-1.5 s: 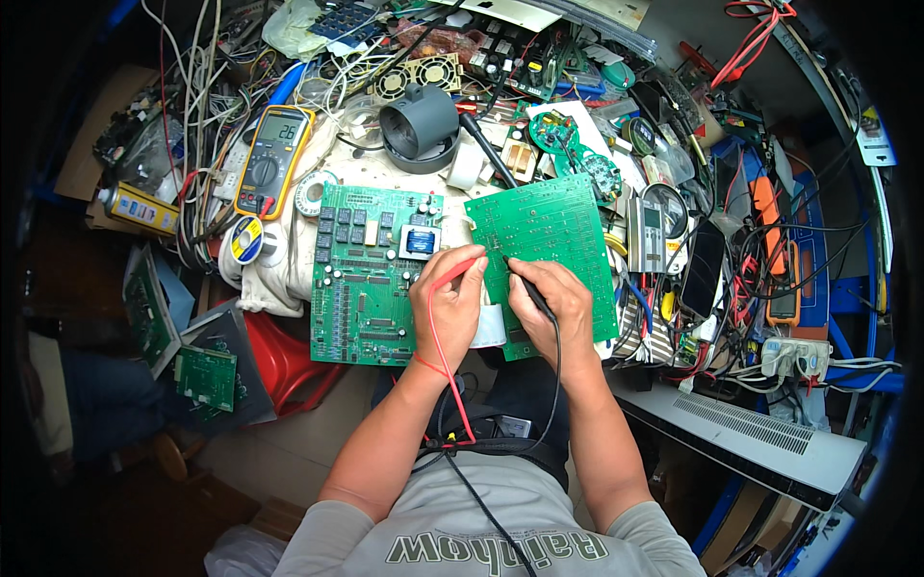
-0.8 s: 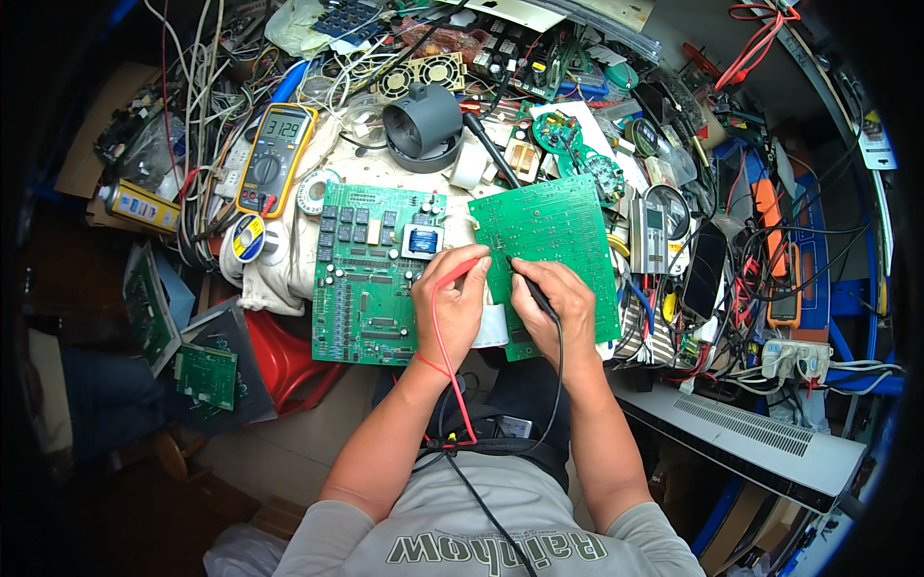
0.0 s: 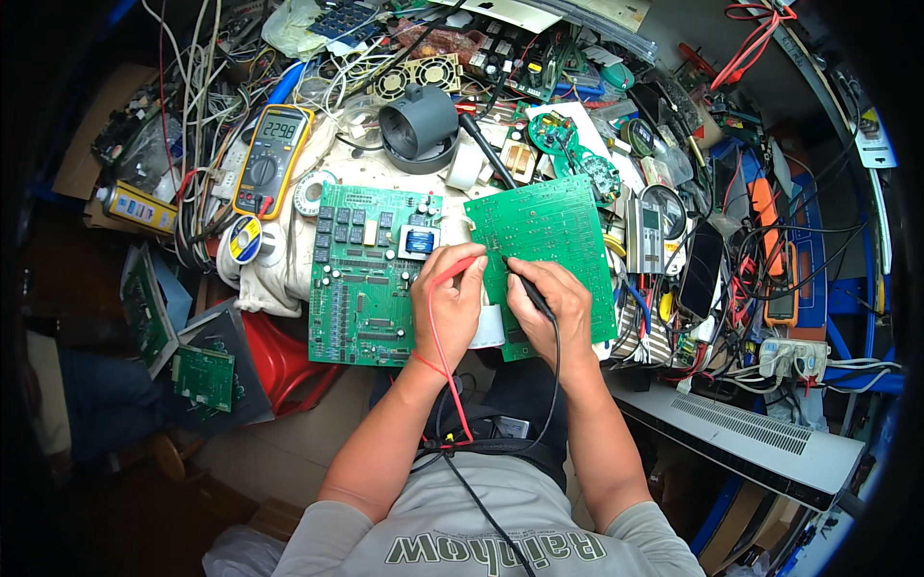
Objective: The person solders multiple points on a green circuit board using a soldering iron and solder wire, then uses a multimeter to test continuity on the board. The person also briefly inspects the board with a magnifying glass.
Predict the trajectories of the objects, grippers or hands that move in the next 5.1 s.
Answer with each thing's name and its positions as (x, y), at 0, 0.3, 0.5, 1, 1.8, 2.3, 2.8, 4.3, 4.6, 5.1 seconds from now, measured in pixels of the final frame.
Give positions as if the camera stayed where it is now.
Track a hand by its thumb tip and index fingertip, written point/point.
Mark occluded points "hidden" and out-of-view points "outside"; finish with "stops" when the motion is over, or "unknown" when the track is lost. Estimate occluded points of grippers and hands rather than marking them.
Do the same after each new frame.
red multimeter probe: (455, 270) (456, 265) (455, 265) (455, 266) (455, 269) (465, 270) (465, 270) (438, 329) (443, 421) (105, 360)
black multimeter probe: (531, 291) (529, 294) (529, 294) (526, 294) (530, 295) (533, 295) (532, 295) (548, 356) (465, 429) hidden
left hand: (480, 259)/(477, 250) (479, 258)/(477, 249) (479, 258)/(478, 251) (480, 259)/(481, 252) (480, 260)/(479, 251) (485, 261)/(483, 249) (485, 260)/(482, 249) (462, 307)/(468, 282) (417, 401)/(438, 370) (79, 326)/(67, 305)
right hand: (513, 283)/(516, 263) (513, 283)/(514, 264) (513, 284)/(514, 265) (512, 284)/(512, 265) (515, 284)/(515, 265) (516, 282)/(516, 266) (518, 281)/(516, 266) (518, 332)/(524, 323) (452, 439)/(436, 407) (503, 399)/(503, 370)

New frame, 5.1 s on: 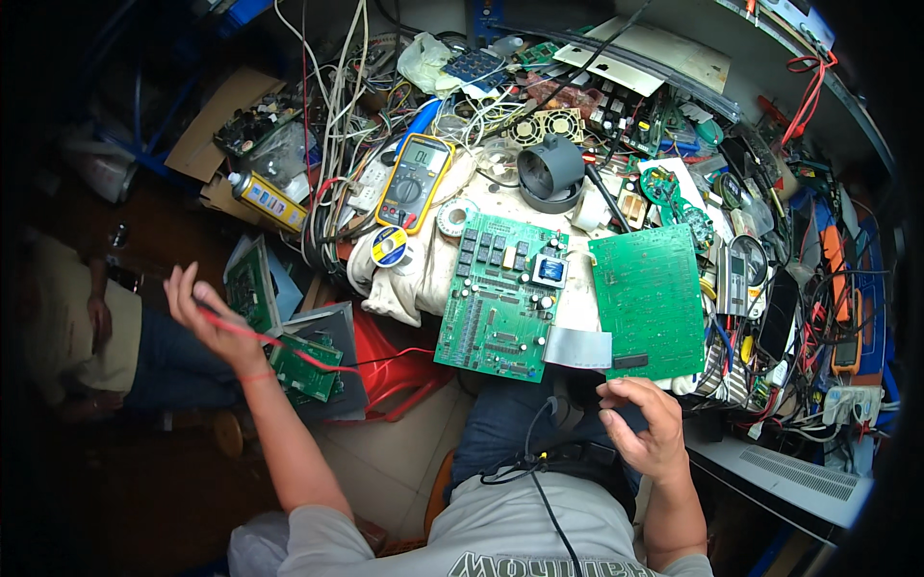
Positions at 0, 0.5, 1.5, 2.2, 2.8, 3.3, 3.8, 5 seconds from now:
red multimeter probe: (219, 320) (416, 215) (427, 234) stops
white handheld magnifying glass: (746, 263) (746, 263) (746, 263) (777, 231) (766, 265) (758, 228) (608, 278) (658, 267)
left hand: (200, 282)/(189, 261) (421, 186)/(426, 185) (441, 382)/(453, 406) (512, 366)/(507, 348) (554, 357)/(556, 335) (548, 367)/(550, 345) (568, 397)/(573, 374) (586, 424)/(590, 404)
right hand: (603, 414)/(610, 384) (625, 413)/(633, 385) (757, 308)/(763, 294) (791, 228)/(787, 223) (751, 288)/(762, 267) (777, 278)/(795, 243) (663, 329)/(693, 279) (684, 320)/(672, 283)

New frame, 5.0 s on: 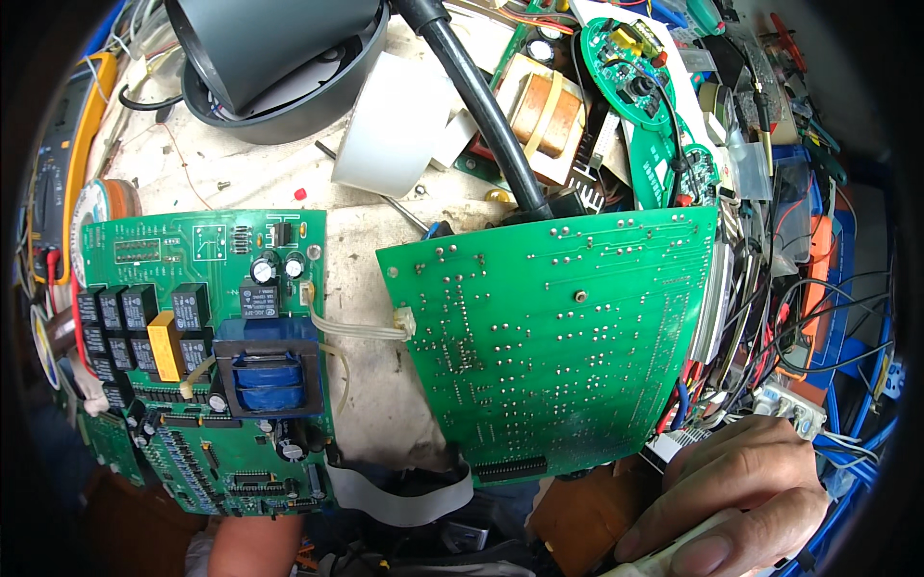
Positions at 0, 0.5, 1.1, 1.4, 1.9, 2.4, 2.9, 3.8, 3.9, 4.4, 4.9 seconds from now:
green circuit board with solder side up: (556, 351) (556, 351) (547, 351) (536, 360) (545, 369) (548, 372) (551, 377) (555, 381) (555, 382) (533, 347) (549, 351)
white handheld magnifying glass: (679, 557) outside outside outside outside outside outside outside outside outside outside
left hand: (446, 458)/(446, 423) (440, 460)/(441, 425) (481, 535)/(492, 494) (455, 551)/(470, 508) (450, 560)/(471, 510) (446, 564)/(464, 511) (456, 565)/(474, 518) (466, 551)/(478, 513) (466, 551)/(479, 514) (468, 514)/(475, 473) (472, 486)/(478, 447)
right hand: outside/(686, 561) outside outside outside outside outside outside outside outside outside outside

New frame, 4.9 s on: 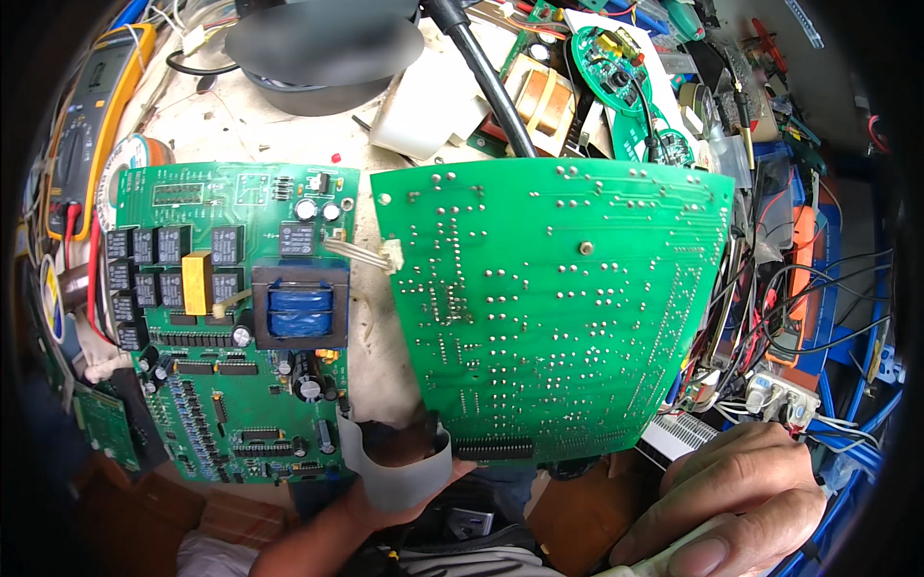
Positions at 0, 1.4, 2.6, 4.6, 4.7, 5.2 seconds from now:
green circuit board with solder side up: (549, 317) (659, 356) (749, 336) (591, 358) (588, 357) (580, 372)
white handheld magnifying glass: (671, 557) outside hidden outside outside outside
left hand: (475, 460)/(481, 421) (499, 469)/(510, 420) (558, 491)/(576, 396) (481, 530)/(454, 425) (481, 535)/(456, 429) (476, 540)/(456, 437)
right hand: outside/(683, 574) outside unknown

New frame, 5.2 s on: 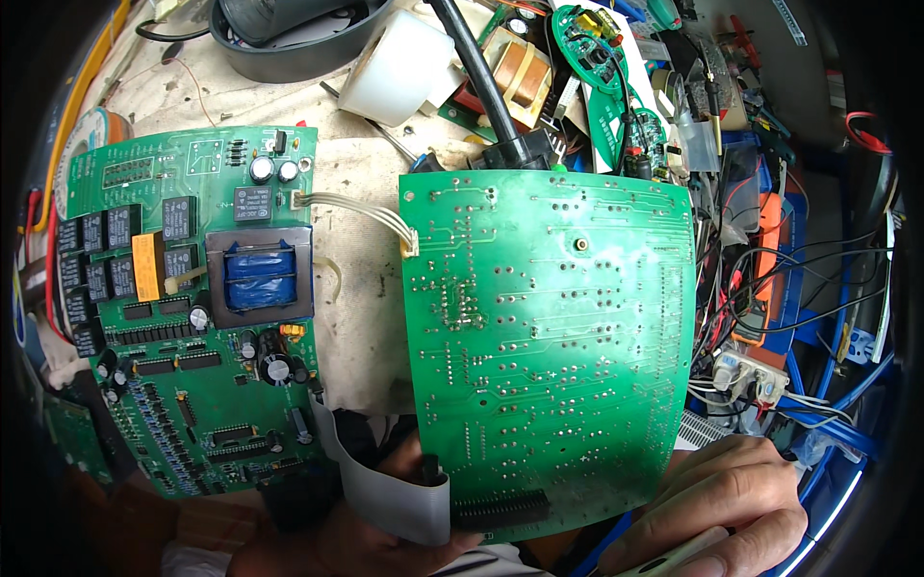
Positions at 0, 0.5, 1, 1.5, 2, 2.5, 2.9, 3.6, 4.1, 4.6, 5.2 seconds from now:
green circuit board with solder side up: (552, 351) (555, 358) (557, 358) (555, 358) (553, 358) (542, 327) (532, 307) stops
white handheld magnifying glass: (676, 557) (670, 554) (667, 551) (668, 551) (672, 549) (672, 539) (672, 532) (670, 522) (675, 518) stops
left hand: (458, 529)/(428, 423) (458, 534)/(422, 432) (449, 547)/(428, 438) (448, 537)/(423, 426) (441, 528)/(426, 468) (461, 494)/(435, 398) (459, 465)/(423, 367) (460, 461)/(423, 368) (460, 458)/(422, 364) (458, 452)/(423, 364) (457, 446)/(419, 362)
right hand: outside outside outside outside/(657, 569) outside outside/(671, 558) outside/(672, 548) outside/(668, 539) stops

